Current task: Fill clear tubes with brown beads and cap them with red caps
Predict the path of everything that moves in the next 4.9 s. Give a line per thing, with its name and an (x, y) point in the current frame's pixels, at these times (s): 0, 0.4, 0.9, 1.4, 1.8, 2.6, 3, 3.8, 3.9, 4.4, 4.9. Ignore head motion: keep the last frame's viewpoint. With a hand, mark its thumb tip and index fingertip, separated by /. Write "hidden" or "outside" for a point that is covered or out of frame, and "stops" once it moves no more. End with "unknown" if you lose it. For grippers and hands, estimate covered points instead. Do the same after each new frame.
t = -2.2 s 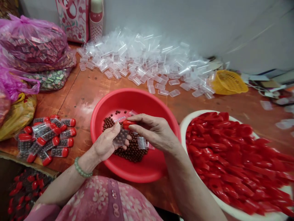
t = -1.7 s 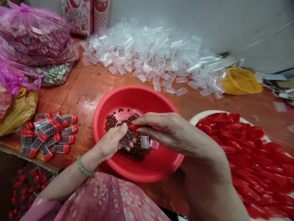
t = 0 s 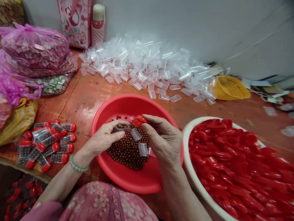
clear plastic tube: (122, 128) (120, 129) (118, 124) (119, 128) (118, 130) (123, 130) (121, 131) (118, 128) (118, 127) (117, 129) (116, 130)
red cap: (138, 122) (134, 121) (134, 118) (125, 121) (118, 122) (125, 122) (118, 124) (111, 120) (113, 120) (109, 121) (108, 122)
left hand: (128, 133)/(132, 126) (128, 133)/(131, 126) (126, 133)/(130, 127) (126, 135)/(132, 130) (126, 137)/(136, 128) (130, 133)/(134, 127) (127, 138)/(134, 130) (126, 133)/(124, 134) (126, 132)/(125, 134) (127, 131)/(124, 137) (108, 107)/(126, 123)
right hand: (140, 124)/(142, 116) (139, 125)/(140, 117) (140, 125)/(141, 117) (134, 128)/(134, 120) (128, 130)/(127, 120) (135, 123)/(138, 114) (131, 123)/(134, 114) (126, 124)/(126, 116) (121, 130)/(123, 117) (117, 135)/(119, 117) (116, 133)/(124, 114)

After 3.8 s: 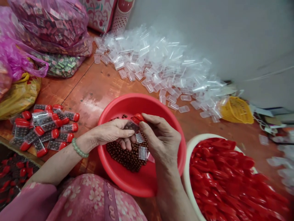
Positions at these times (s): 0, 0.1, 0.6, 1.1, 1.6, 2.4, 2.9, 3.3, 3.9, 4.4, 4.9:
clear plastic tube: (131, 127) (131, 126) (131, 129) (128, 128) (129, 129) (120, 149) (73, 129) (49, 119) (48, 132) stops
red cap: (137, 119) (138, 119) (133, 119) (130, 120) (134, 119) (114, 132) (90, 129) (72, 127) (55, 126) stops
clear plastic tube: (140, 138) (140, 138) (140, 138) (140, 138) (140, 138) (140, 138) (140, 133) (139, 122) (135, 114) (124, 141) (116, 150)
red plastic basin: (142, 145) (142, 145) (142, 145) (142, 145) (142, 145) (142, 145) (142, 145) (142, 145) (139, 141) (140, 137) (140, 133)
left hand: (138, 134)/(135, 135) (138, 133)/(135, 135) (142, 133)/(136, 139) (124, 102)/(140, 124) (126, 104)/(144, 128) unknown
right hand: (140, 125)/(142, 116) (133, 130)/(138, 117) (125, 134)/(135, 116) (125, 131)/(140, 113) (119, 134)/(132, 115) (115, 152)/(120, 132) (144, 138)/(143, 137) (137, 127)/(136, 123) (132, 115)/(135, 113) (118, 137)/(126, 136) (114, 145)/(117, 145)

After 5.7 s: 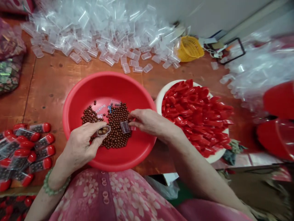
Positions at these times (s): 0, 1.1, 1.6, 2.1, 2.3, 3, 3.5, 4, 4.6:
clear plastic tube: (103, 131) (101, 126) (99, 129) (99, 125) (98, 126) (87, 124) (92, 123) stops
red cap: hidden hidden (185, 118) (183, 111) (127, 119) (105, 127) (103, 126) (99, 114) (103, 111)
left hand: (104, 135)/(108, 126) (107, 130)/(107, 123) (109, 134)/(109, 129) (109, 131)/(109, 124) (110, 131)/(109, 125) (104, 126)/(98, 123) (104, 128)/(100, 124) (106, 130)/(103, 125) (105, 133)/(103, 126)
right hand: (131, 122)/(129, 122) (178, 119)/(176, 117) (178, 118)/(177, 122) (176, 118)/(181, 108) (132, 120)/(137, 113) (115, 133)/(116, 120) (105, 130)/(97, 123) (99, 119)/(98, 112) (103, 114)/(100, 108)

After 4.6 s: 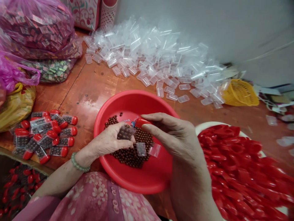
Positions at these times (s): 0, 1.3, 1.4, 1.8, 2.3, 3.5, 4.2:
clear plastic tube: (126, 133) (125, 132) (125, 132) (126, 136) (125, 134) (115, 143) hidden
red cap: (142, 123) (129, 124) (129, 124) (129, 129) (127, 127) (118, 135) (78, 130)
right hand: (141, 126)/(140, 120) (132, 126)/(132, 121) (131, 127)/(133, 123) (132, 133)/(129, 130) (120, 140)/(123, 122) (119, 143)/(118, 128) (138, 151)/(138, 145)

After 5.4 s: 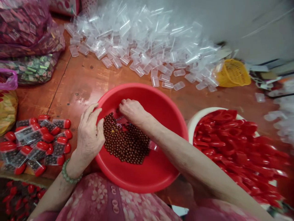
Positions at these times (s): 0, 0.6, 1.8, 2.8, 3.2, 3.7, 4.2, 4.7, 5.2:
clear plastic tube: (120, 112) (110, 147) (123, 144) (125, 142) (128, 141) (122, 135) (126, 135) (138, 135) (138, 138)
red plastic basin: (141, 138) (139, 135) (148, 145) stops
left hand: (101, 119)/(103, 109) (100, 120)/(104, 111) (137, 153)/(142, 140) (140, 152)/(141, 147) (139, 155)/(142, 147) (136, 145)/(135, 135) (145, 143)/(143, 132) (156, 153)/(155, 133) (147, 160)/(158, 131)
right hand: (122, 109)/(121, 110) (117, 157)/(110, 156) (138, 150)/(134, 145) (135, 148)/(135, 148) (150, 138)/(150, 136) (155, 137)/(156, 132) (181, 148)/(171, 146) (197, 149)/(188, 143) (270, 148)/(223, 140)

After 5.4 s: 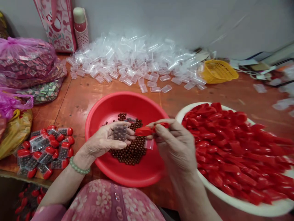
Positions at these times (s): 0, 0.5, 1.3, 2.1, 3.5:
clear plastic tube: (120, 133) (114, 130) (114, 132) (116, 132) (114, 129)
red cap: (143, 131) (125, 132) (121, 116) (116, 121) (116, 123)
left hand: (127, 148)/(130, 126) (128, 137)/(123, 128) (112, 120)/(125, 128) (115, 134)/(126, 133) (122, 131)/(122, 136)
right hand: (152, 126)/(152, 124) (127, 136)/(123, 123) (120, 119)/(118, 109) (117, 122)/(115, 119) (118, 125)/(117, 121)

